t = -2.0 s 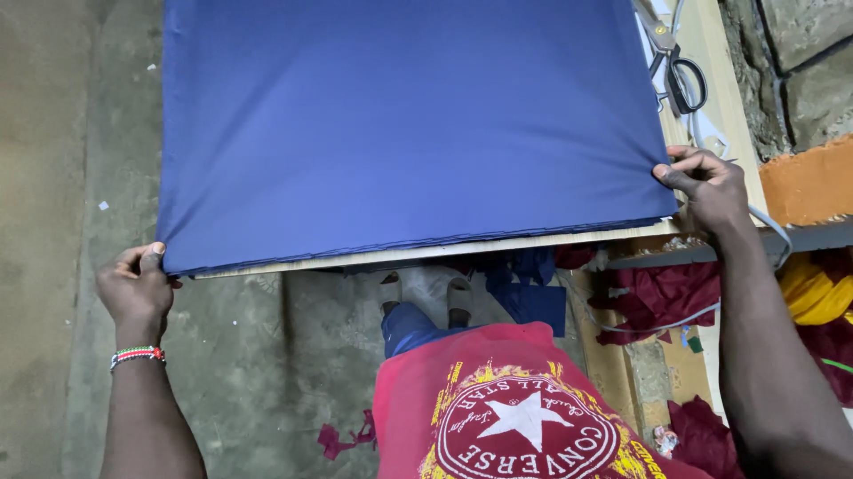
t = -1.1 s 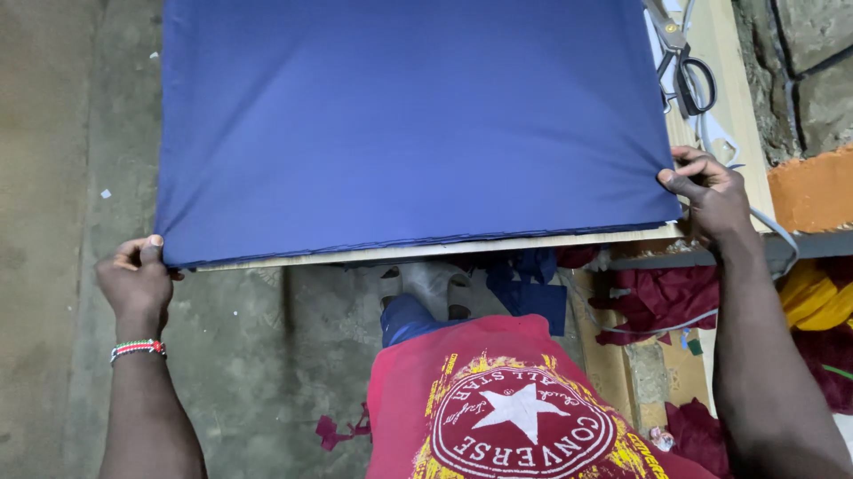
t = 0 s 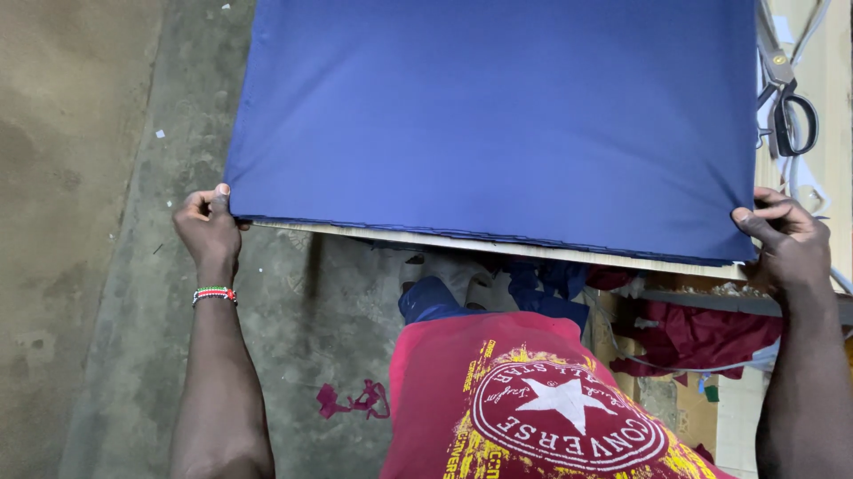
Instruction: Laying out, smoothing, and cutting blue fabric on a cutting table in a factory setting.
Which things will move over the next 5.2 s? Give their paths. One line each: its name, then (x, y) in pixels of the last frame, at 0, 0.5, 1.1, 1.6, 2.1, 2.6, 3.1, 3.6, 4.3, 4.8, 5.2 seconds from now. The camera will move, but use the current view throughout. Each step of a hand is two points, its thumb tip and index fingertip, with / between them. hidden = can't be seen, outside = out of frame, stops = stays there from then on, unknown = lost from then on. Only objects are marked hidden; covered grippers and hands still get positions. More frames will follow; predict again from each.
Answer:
blue fabric sheet: (500, 114) (498, 116) (493, 105) (491, 93) (487, 79) (504, 72) stops
left hand: (222, 182)/(229, 203) (222, 183)/(228, 208) (215, 180)/(218, 179) (540, 130)/(501, 65) (543, 132)/(506, 71) (546, 129)/(505, 73) (542, 126)/(502, 72) (452, 54)/(416, 10) (404, 53)/(359, 16) (472, 91)/(439, 36) (538, 152)/(523, 86)
right hand: (739, 213)/(750, 219) (739, 212)/(751, 217) (741, 212)/(752, 219) (739, 216)/(748, 222) (745, 244)/(776, 259) (568, 163)/(604, 100) (579, 169)/(611, 120) (579, 167)/(608, 120) (578, 167)/(605, 118) (579, 170)/(604, 122) (583, 174)/(609, 128)

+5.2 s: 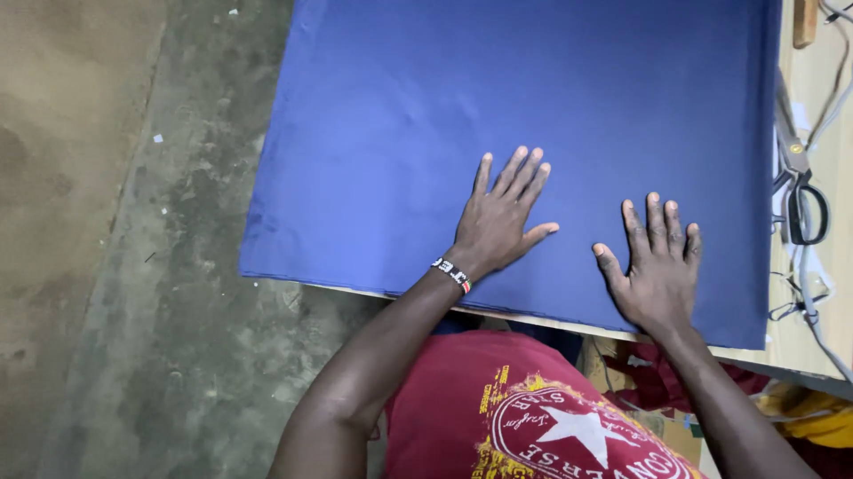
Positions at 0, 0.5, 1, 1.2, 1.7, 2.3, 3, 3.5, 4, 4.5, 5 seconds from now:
blue fabric sheet: (522, 149) (522, 149) (522, 149) (522, 149) (522, 149) (548, 118) (543, 100) (533, 86) (534, 92) (545, 96) (534, 83)
left hand: (556, 223)/(545, 159) (555, 256)/(549, 196) (501, 230)/(502, 164) (496, 234)/(497, 167) (450, 256)/(462, 221) outside outside outside outside outside outside
right hand: (598, 248)/(626, 203) (597, 245)/(629, 201) (600, 244)/(625, 199) (598, 238)/(622, 191) (391, 135)/(412, 83) (394, 133)/(415, 76) (391, 135)/(410, 77) (391, 132)/(412, 73) stops

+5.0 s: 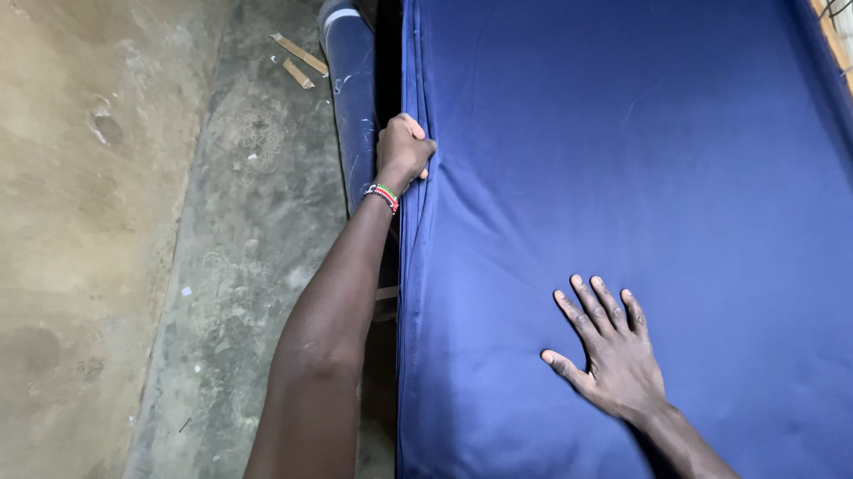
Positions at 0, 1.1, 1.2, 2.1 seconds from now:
blue fabric sheet: (632, 243) (621, 245) (620, 245) (601, 261)
left hand: (428, 142)/(424, 143) (424, 172)/(424, 190) (424, 192)/(424, 198) (405, 318)/(390, 355)

